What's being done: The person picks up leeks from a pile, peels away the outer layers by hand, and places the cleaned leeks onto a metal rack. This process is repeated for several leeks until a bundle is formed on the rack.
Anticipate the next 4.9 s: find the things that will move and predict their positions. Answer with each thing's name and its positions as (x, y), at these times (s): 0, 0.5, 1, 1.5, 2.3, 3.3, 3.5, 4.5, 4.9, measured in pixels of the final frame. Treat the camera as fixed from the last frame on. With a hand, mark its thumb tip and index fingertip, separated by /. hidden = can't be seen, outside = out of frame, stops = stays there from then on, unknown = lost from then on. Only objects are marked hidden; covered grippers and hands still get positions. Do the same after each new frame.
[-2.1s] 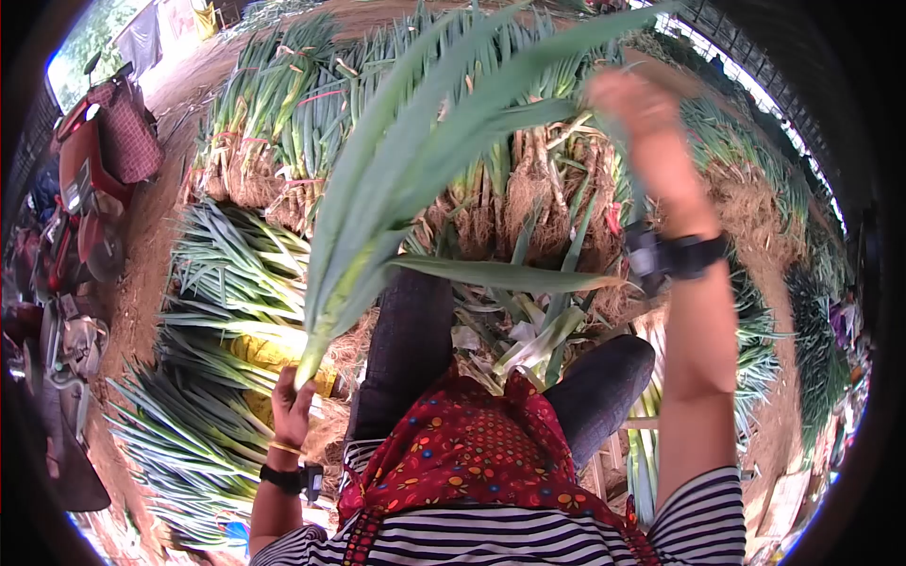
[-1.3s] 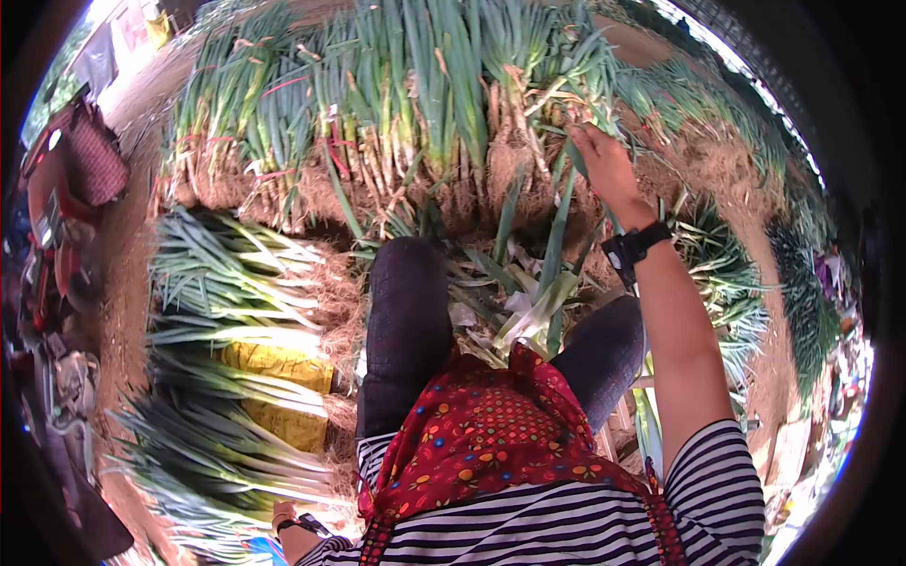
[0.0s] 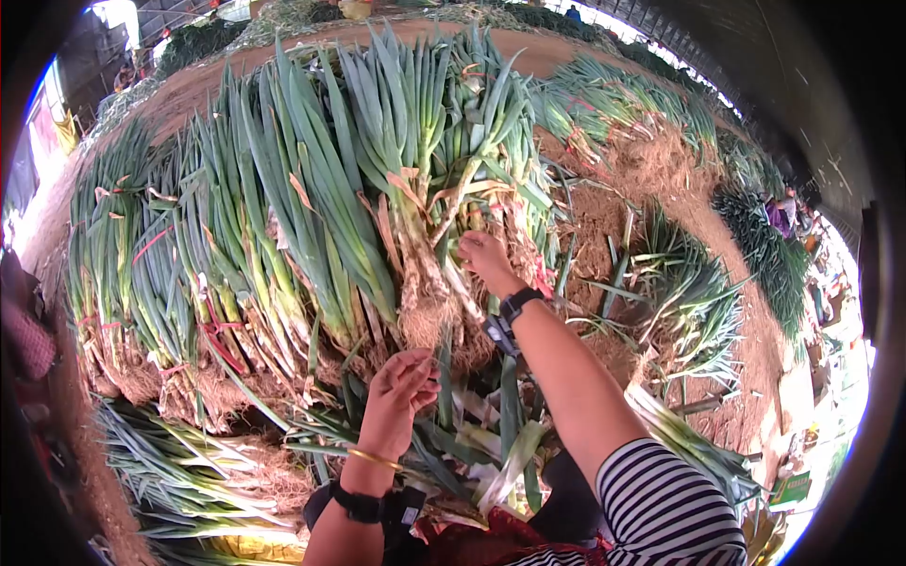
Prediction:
thin small leek: (469, 173) (534, 157) (728, 242) hidden hidden hidden hidden hidden hidden
thick leek with long white stem: hidden hidden hidden (441, 204) (441, 178) (527, 484) (484, 481) (315, 533) (188, 388)
left hand: (424, 366)/(426, 354) (437, 339)/(439, 335) (484, 355)/(486, 348) (473, 352)/(474, 346) (414, 352)/(417, 343) (533, 486)/(512, 439) (474, 477)/(477, 446) (244, 392)/(267, 384) (213, 362)/(223, 360)
right hand: (461, 238)/(462, 236) (516, 173)/(516, 177) (714, 254)/(717, 257) (556, 240)/(555, 231) (496, 264)/(507, 242) (550, 515)/(567, 464) (557, 501)/(558, 470) outside outside/(572, 559)

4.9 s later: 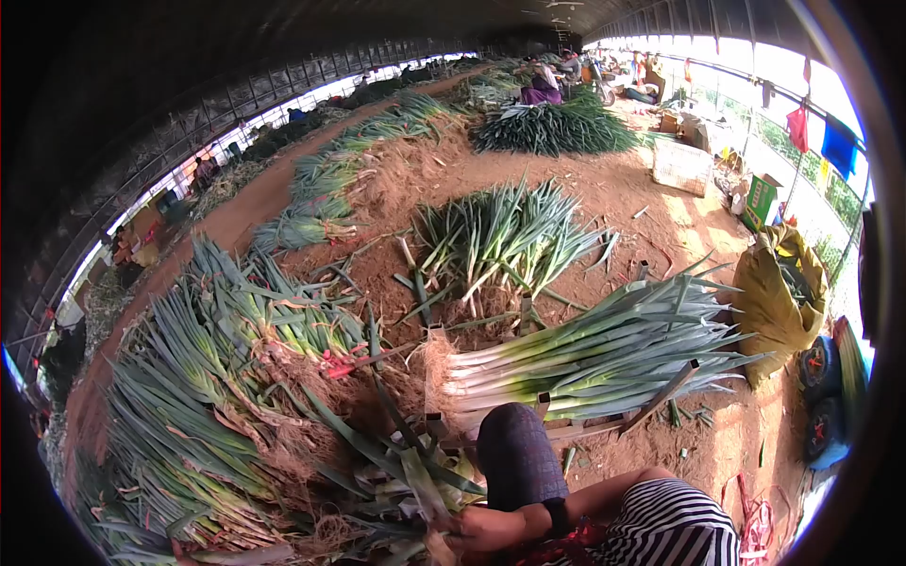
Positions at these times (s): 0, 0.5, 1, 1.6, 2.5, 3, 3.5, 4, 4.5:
thick leek with long white stem: (191, 555) (251, 539) (273, 527) (258, 536) (248, 517) (256, 526) (256, 546) (243, 548) (225, 563)
left hand: (186, 531)/(194, 531) (253, 531)/(260, 530) (292, 522)/(289, 516) (289, 538)/(270, 523) (267, 519)/(235, 505) (238, 521)/(238, 518) (258, 526)/(246, 520) (224, 540)/(228, 534) (182, 555)/(201, 558)
right hand: (447, 543)/(427, 528) (320, 522)/(306, 492) (309, 526)/(324, 523) (312, 470)/(313, 487) (305, 538)/(296, 512) (308, 530)/(293, 516) (306, 537)/(291, 526) (313, 555)/(307, 547) (361, 538)/(357, 527)

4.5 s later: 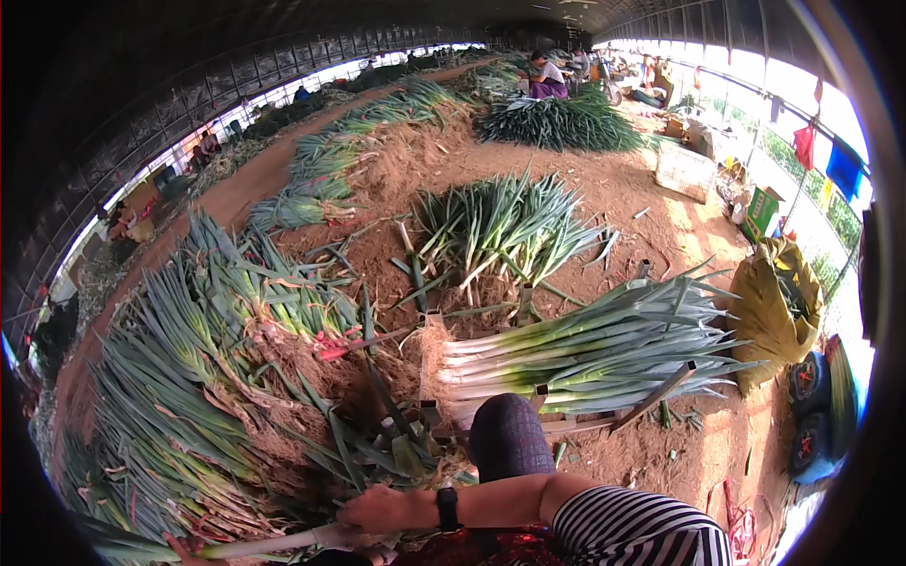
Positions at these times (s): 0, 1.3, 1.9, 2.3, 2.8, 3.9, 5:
thick leek with long white stem: (212, 550) (236, 537) (247, 533) (243, 535) (227, 528) (245, 532) (433, 388)
left hand: (168, 542)/(187, 545) (211, 526)/(206, 510) (219, 515)/(228, 517) (216, 527)/(236, 534) (194, 516)/(215, 532) (215, 523)/(232, 515) (438, 413)/(428, 408)
right hand: (353, 527)/(348, 515) (327, 546)/(331, 533) (344, 528)/(351, 520) (358, 535)/(356, 544) (360, 511)/(347, 506) (340, 500)/(339, 488) (441, 376)/(415, 369)

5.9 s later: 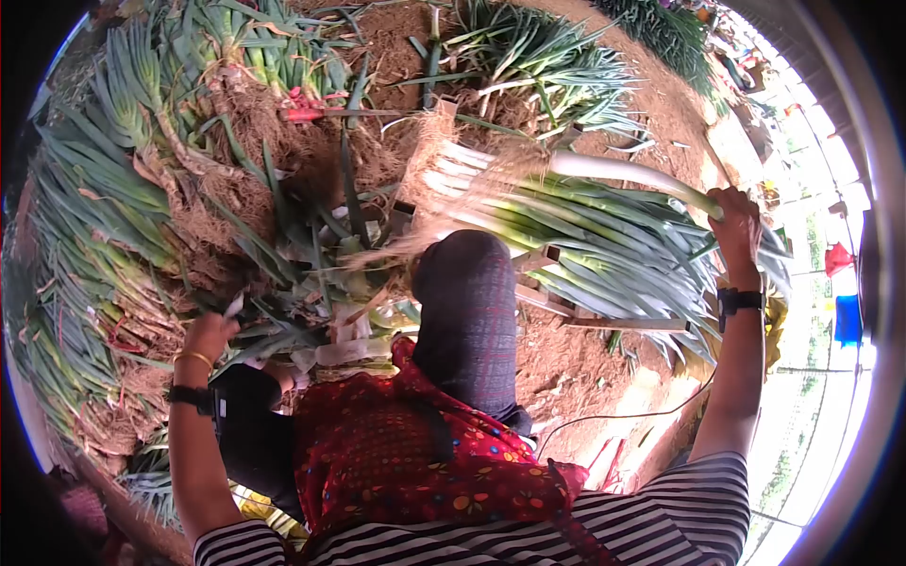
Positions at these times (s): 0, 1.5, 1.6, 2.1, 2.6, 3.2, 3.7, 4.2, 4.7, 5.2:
thick leek with long white stem: (687, 194) (552, 234) (552, 238) (532, 246) (532, 245) (525, 240) (523, 243) (519, 244) (511, 238) (529, 252)
left hand: (238, 326)/(223, 330) (428, 212)/(429, 205) (473, 207)/(468, 206) (476, 242)/(467, 229) (470, 252)/(460, 219) (468, 254)/(457, 227) (465, 254)/(458, 225) (464, 253)/(461, 225) (460, 252)/(452, 224) (461, 258)/(450, 222)
right hand: (711, 217)/(711, 196) (551, 232)/(548, 230) (552, 234)/(547, 233) (531, 252)/(526, 244) (530, 251)/(523, 241) (501, 236)/(493, 230) (516, 247)/(515, 238) (480, 238)/(482, 240) (489, 221)/(495, 217) (507, 242)/(502, 227)

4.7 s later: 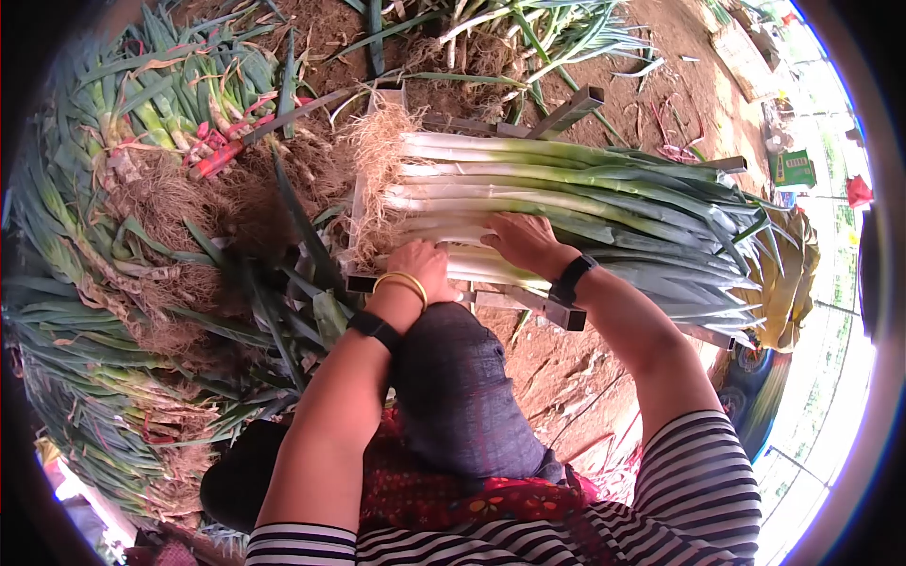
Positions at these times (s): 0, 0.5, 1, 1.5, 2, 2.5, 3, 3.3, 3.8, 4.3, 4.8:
thick leek with long white stem: (517, 276) (544, 289) (544, 289) (544, 289) (544, 289) (544, 289) hidden hidden hidden hidden hidden
leek with slightly curved stem: hidden hidden hidden hidden hidden (76, 250) (76, 250) (73, 251) (48, 324) (112, 431) (145, 516)
left hand: (454, 292)/(438, 250) (457, 296)/(434, 247) (450, 283)/(440, 241) (445, 284)/(446, 251) (326, 355)/(335, 317) (144, 425)/(137, 402) (115, 411)/(115, 395) (109, 421)/(110, 407) (111, 424)/(109, 409) (109, 428)/(111, 402) outside/(118, 530)
right hand: (485, 241)/(492, 228) (513, 258)/(504, 239) (513, 254)/(515, 249) (558, 288)/(551, 271) (559, 283)/(551, 266) (251, 288)/(241, 240) (139, 307)/(138, 292) (131, 300)/(121, 272) (114, 371)/(103, 370) (297, 531)/(272, 502) (272, 538)/(252, 502)

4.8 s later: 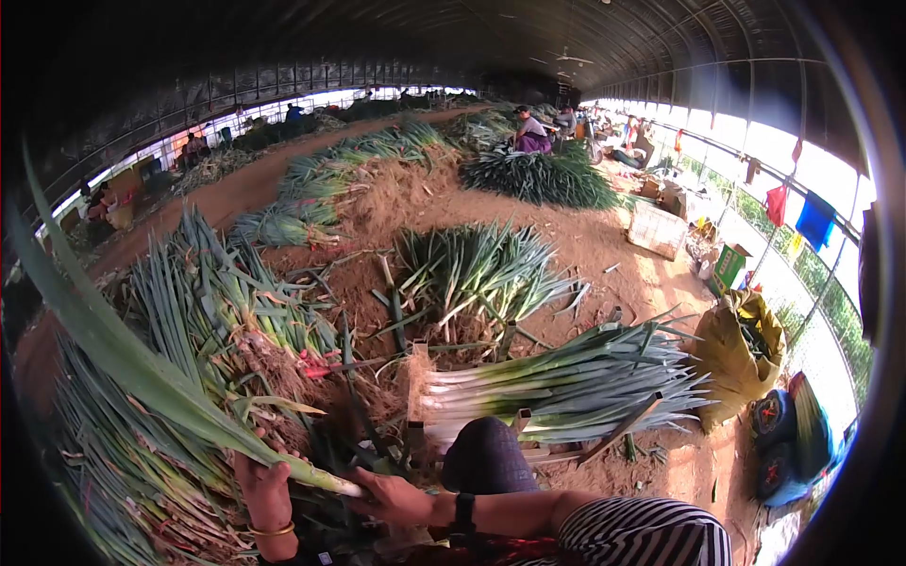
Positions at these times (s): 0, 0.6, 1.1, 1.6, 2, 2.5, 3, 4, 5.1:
leek with slightly curved stem: (262, 453) (246, 461) (220, 480) (193, 509) (214, 494) (221, 499) (228, 491) (206, 491) (194, 468)
left hand: (284, 464)/(255, 426) (232, 457)/(245, 448) (195, 460)/(204, 464) (170, 494)/(168, 483) (197, 476)/(212, 493) (199, 481)/(211, 489) (221, 469)/(232, 480) (172, 467)/(185, 484) (203, 461)/(198, 456)
right hand: (350, 505)/(349, 477) (286, 473)/(287, 462) (287, 473)/(288, 478) (332, 501)/(324, 482) (288, 506)/(291, 493) (288, 504)/(301, 513) (307, 459)/(297, 476) (364, 551)/(366, 549) (305, 479)/(292, 457)

